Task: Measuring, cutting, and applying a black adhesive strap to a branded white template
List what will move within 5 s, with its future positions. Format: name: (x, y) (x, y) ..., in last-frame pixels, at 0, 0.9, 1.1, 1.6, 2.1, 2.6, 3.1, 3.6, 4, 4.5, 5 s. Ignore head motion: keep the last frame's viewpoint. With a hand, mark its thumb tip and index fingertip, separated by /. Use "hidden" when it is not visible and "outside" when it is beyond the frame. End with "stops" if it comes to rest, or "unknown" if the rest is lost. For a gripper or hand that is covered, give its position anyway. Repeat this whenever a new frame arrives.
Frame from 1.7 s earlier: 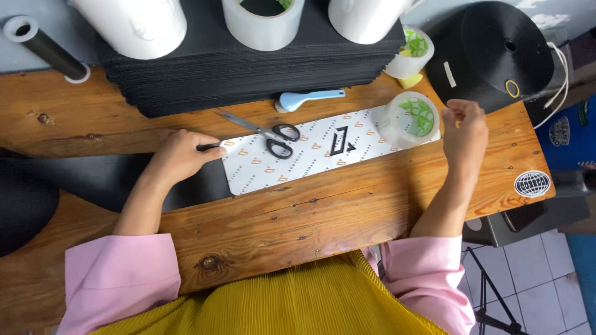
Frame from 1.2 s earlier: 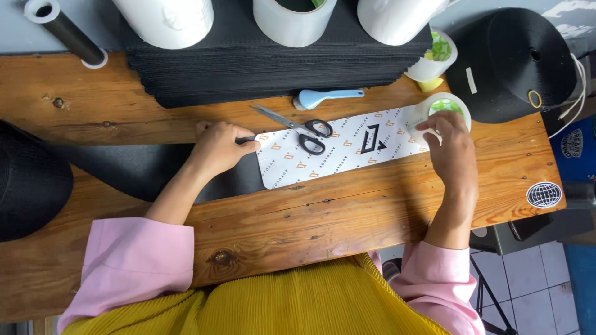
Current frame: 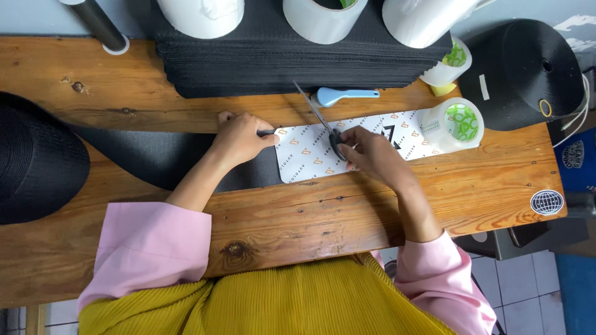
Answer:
black-handled scissors: (328, 128) (317, 211) (315, 222) (316, 221) (300, 210) (293, 206) (292, 204) (286, 198) stops
left hand: (275, 137)/(275, 135) (277, 138)/(277, 133) (279, 138)/(278, 134) (280, 137)/(277, 131) (280, 137)/(280, 133) (284, 137)/(282, 132) (286, 135)/(286, 137) (286, 137)/(286, 135) stops
right hand: (343, 151)/(343, 143) (321, 212)/(315, 230) (320, 223)/(319, 246) (321, 223)/(316, 245) (303, 209)/(301, 228) (300, 207)/(297, 226) (304, 212)/(297, 229) (303, 210)/(295, 228) (304, 214)/(298, 228) (307, 212)/(302, 226) (309, 216)/(303, 228)

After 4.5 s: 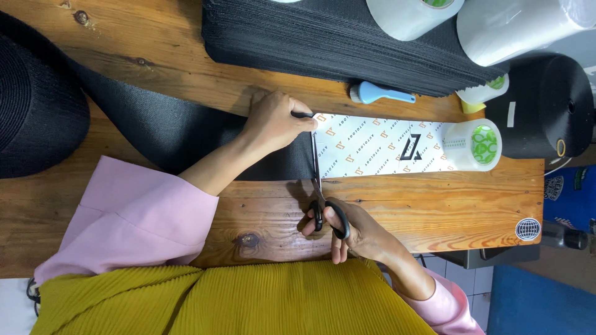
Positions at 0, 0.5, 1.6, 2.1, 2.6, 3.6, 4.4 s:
black-handled scissors: (319, 193) (321, 194) (318, 190) (317, 190) (323, 205) (337, 100) (304, 93)
left hand: (315, 122)/(313, 121) (314, 121)/(312, 120) (313, 123)/(313, 119) (315, 122)/(311, 118) (311, 121)/(309, 120) (292, 118)/(291, 115) (289, 123)/(290, 117)
right hand: (322, 206)/(310, 218) (325, 210)/(310, 220) (325, 204)/(306, 219) (324, 203)/(303, 218) (334, 219)/(318, 232) (362, 113)/(363, 96) (333, 108)/(328, 96)

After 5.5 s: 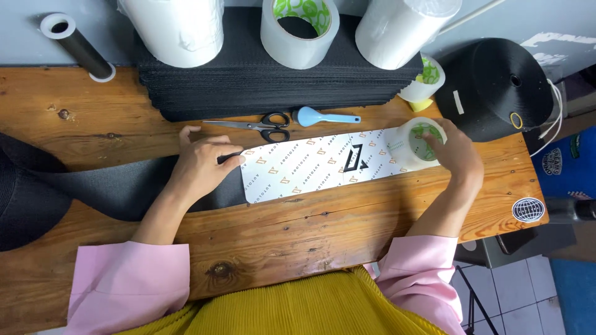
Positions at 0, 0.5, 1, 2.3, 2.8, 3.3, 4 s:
clear tape roll with green core: (418, 143) (429, 126) (441, 77) (440, 67) stops
white branded template: (346, 160) (346, 160) (346, 160) (350, 159) (337, 168) (328, 169) (318, 162)
wide black strap: (144, 186) (144, 186) (144, 186) (140, 164) (134, 175) (136, 171) (119, 173)
left hand: (240, 157)/(244, 152) (240, 158)/(243, 153) (244, 159)/(243, 155) (235, 146)/(237, 142) (227, 154)/(224, 149) (215, 156)/(210, 151) (200, 155)/(195, 147)
right hand: (424, 135)/(433, 121) (454, 126)/(459, 108) (473, 85)/(483, 76) (378, 143)/(377, 134) (367, 149)/(361, 136) (433, 140)/(425, 145) (414, 148)/(410, 145)

